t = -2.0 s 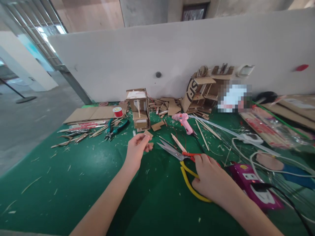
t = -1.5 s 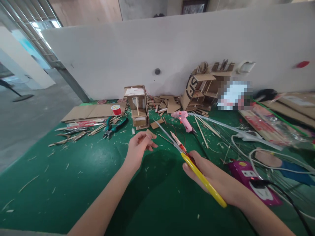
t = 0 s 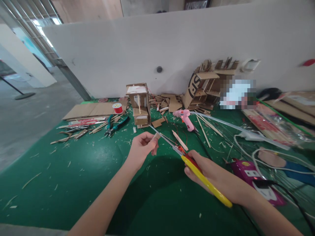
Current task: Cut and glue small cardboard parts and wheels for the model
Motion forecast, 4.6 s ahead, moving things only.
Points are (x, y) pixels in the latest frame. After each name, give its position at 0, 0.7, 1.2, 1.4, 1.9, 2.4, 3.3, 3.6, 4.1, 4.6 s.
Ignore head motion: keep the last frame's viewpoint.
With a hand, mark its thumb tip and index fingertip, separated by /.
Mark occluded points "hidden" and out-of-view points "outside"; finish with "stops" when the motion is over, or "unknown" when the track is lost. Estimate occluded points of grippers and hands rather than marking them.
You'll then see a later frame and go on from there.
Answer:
scissors with yellow and red handles: (184, 158) (178, 144) (178, 137) (180, 136) (182, 137) stops
tiny cardboard square: (157, 136) (151, 124) (157, 115) (159, 113) (163, 110) stops
left hand: (159, 139)/(156, 143) (156, 126)/(152, 132) (160, 119)/(155, 122) (160, 115)/(156, 118) (167, 113)/(165, 118) (167, 114)/(164, 121) (168, 112)/(164, 119) stops
right hand: (181, 167)/(189, 169) (173, 150)/(180, 154) (173, 142)/(180, 148) (175, 140)/(180, 146) (176, 145)/(178, 144) (178, 148)/(180, 146) stops

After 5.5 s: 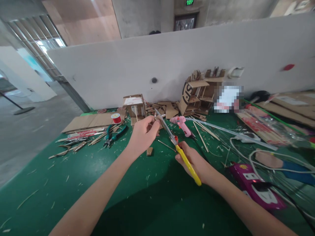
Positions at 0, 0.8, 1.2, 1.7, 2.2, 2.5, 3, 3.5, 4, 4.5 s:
tiny cardboard square: (157, 119) (157, 119) (158, 118) (161, 116) (162, 119) (163, 121) (163, 121) (163, 121) (164, 122) (157, 129)
left hand: (160, 121)/(159, 130) (160, 122)/(159, 131) (161, 121)/(159, 128) (160, 118)/(158, 116) (162, 118)/(159, 117) (165, 120)/(162, 120) (164, 119)/(163, 121) (164, 120)/(162, 121) (164, 120)/(162, 122) (158, 127)/(157, 129)

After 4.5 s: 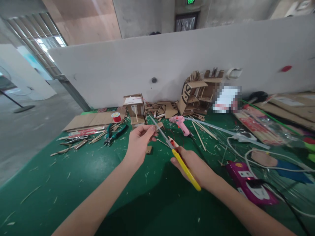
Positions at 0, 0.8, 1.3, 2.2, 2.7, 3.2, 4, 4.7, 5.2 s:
scissors with yellow and red handles: (174, 152) (176, 165) (184, 152) (188, 151) stops
tiny cardboard square: (156, 128) (149, 145) (155, 142) stops
small cardboard piece with hole: (149, 149) (149, 149) (149, 149) (149, 149) (149, 149) (149, 149) (149, 149) (157, 153) (160, 154)
short wooden stick piece: hidden hidden hidden hidden hidden (115, 102) (171, 151) (166, 153) (164, 154)
left hand: (157, 127)/(157, 128) (150, 143)/(149, 145) (155, 142)/(157, 142) unknown
right hand: (171, 158)/(176, 158) (174, 172)/(186, 173) (190, 161)/(196, 161) (202, 170)/(198, 166) unknown

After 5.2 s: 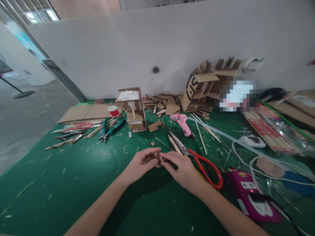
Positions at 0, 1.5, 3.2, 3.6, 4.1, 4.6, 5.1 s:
pink hot glue gun: (182, 121) (182, 121) (179, 145) (176, 146) (174, 149) stops
short wooden stick piece: (161, 159) hidden (146, 140) stops
left hand: (158, 160)/(161, 150) (157, 165)/(163, 160) (146, 144)/(144, 138) stops
right hand: (164, 162)/(158, 156) (168, 169)/(169, 166) (170, 153)/(163, 146) (168, 154)/(161, 145) (167, 157)/(164, 153) (167, 156)/(164, 154) (167, 156)/(167, 156)

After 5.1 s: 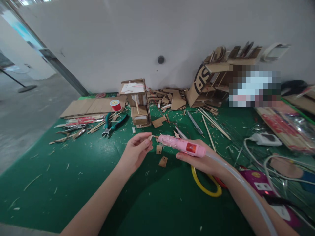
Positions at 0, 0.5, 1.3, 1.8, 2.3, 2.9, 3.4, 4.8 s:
pink hot glue gun: (184, 146) (183, 147) (183, 149) (183, 148) (195, 118) (185, 116) stops
small cardboard piece with hole: (159, 149) (159, 149) (159, 149) (159, 149) (159, 149) (159, 149) (159, 149) (166, 148)
small cardboard piece with hole: (163, 161) (163, 161) (163, 161) (163, 161) (163, 161) (163, 161) (163, 161) (170, 147)
short wooden stick piece: (151, 138) (150, 137) (150, 138) (151, 138) (150, 136) (157, 139) (155, 139) (168, 147)
left hand: (150, 140)/(149, 135) (149, 139)/(148, 134) (150, 140)/(149, 135) (150, 140)/(148, 136) (150, 139)/(148, 134) (157, 143)/(155, 139) (156, 142)/(154, 138) (164, 153)/(165, 148)
right hand: (175, 154)/(174, 154) (174, 155)/(173, 154) (173, 158)/(178, 159) (174, 156)/(168, 147) (189, 127)/(187, 123) (184, 122)/(185, 120) (168, 169)/(174, 155) (167, 154)/(164, 141)

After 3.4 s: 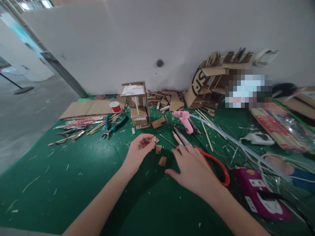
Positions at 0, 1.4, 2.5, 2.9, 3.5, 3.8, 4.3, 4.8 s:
small cardboard piece with hole: (158, 149) (165, 147) (164, 149) (164, 150) (163, 149) (164, 149) stops
small cardboard piece with hole: (162, 161) (169, 147) stops
short wooden stick piece: (155, 139) (167, 147) hidden hidden hidden hidden hidden hidden
left hand: (156, 142)/(154, 138) (163, 153)/(164, 147) (161, 153)/(165, 149) (162, 154)/(165, 150) (161, 153)/(165, 148) (162, 154)/(167, 148) (163, 155)/(164, 150) (162, 152)/(165, 152)
right hand: (168, 169)/(173, 155) (167, 153)/(164, 141) (169, 154)/(163, 143) (169, 154)/(162, 144) (168, 155)/(163, 143) (168, 153)/(164, 142) (168, 154)/(166, 146) (166, 154)/(166, 148)

